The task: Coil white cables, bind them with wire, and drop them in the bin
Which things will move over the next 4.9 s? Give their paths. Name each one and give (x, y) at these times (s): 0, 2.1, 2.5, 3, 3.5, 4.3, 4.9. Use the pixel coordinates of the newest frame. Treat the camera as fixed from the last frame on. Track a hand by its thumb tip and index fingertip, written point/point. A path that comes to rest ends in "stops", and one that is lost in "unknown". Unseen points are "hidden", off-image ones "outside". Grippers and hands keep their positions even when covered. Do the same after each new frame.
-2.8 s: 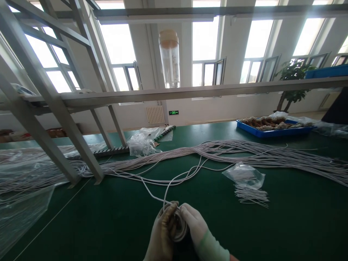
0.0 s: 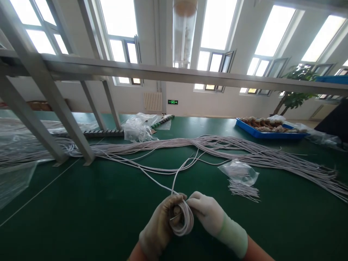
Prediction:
short white twist tie: (184, 202) (182, 196) (186, 196) (189, 198) (188, 204) (188, 197) (190, 196)
right hand: (192, 207)/(184, 210) (186, 197)/(182, 193) (187, 193)/(183, 192) (193, 196)/(190, 198) (192, 208)/(191, 206) (192, 198)/(188, 195) (193, 192)/(194, 198)

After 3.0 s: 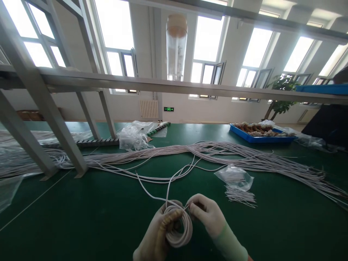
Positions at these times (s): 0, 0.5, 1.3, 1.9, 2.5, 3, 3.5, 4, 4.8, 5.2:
coiled white cable: (179, 227) (179, 233) (176, 224) (178, 223) (178, 217) (176, 220) (175, 220) (172, 220) (179, 209) (176, 214)
left hand: (180, 206)/(182, 204) (181, 220)/(181, 212) (177, 202)/(179, 204) (181, 204)/(183, 204) (186, 210)/(183, 205) (183, 208)/(182, 204) (175, 200)/(178, 200) (172, 201)/(174, 196) (174, 211)/(173, 201) (171, 202)/(174, 197)
right hand: (190, 205)/(187, 207) (190, 218)/(188, 216) (189, 207)/(185, 204) (190, 201)/(191, 207) (187, 205)/(189, 213) (188, 207)/(189, 212) (187, 196)/(184, 200) (183, 207)/(179, 207) (180, 207)/(175, 205) (177, 212)/(181, 199)

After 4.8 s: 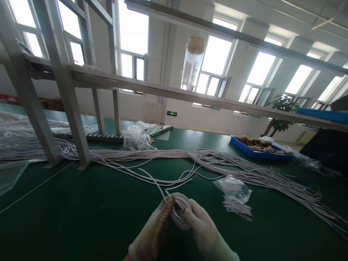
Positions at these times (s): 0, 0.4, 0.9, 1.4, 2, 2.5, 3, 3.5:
coiled white cable: (181, 212) (176, 217) (175, 221) (174, 223) (175, 223) (177, 227) (178, 235) (179, 231)
short white twist tie: hidden hidden hidden hidden hidden (243, 206) (192, 223) (176, 229)
left hand: (176, 212)/(174, 203) (174, 203)/(175, 200) unknown
right hand: (183, 210)/(176, 207) (177, 215)/(181, 203) (177, 212)/(171, 211) (186, 217)/(184, 208) (242, 211)/(241, 211) (244, 211)/(238, 206) (202, 222)/(193, 219) (191, 225)/(181, 214)

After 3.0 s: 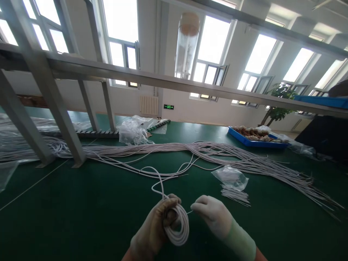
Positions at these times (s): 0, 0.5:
short white twist tie: (190, 212) (174, 219)
left hand: (175, 200)/(182, 205) (177, 213)/(180, 201)
right hand: (201, 211)/(191, 208) (189, 215)/(179, 205)

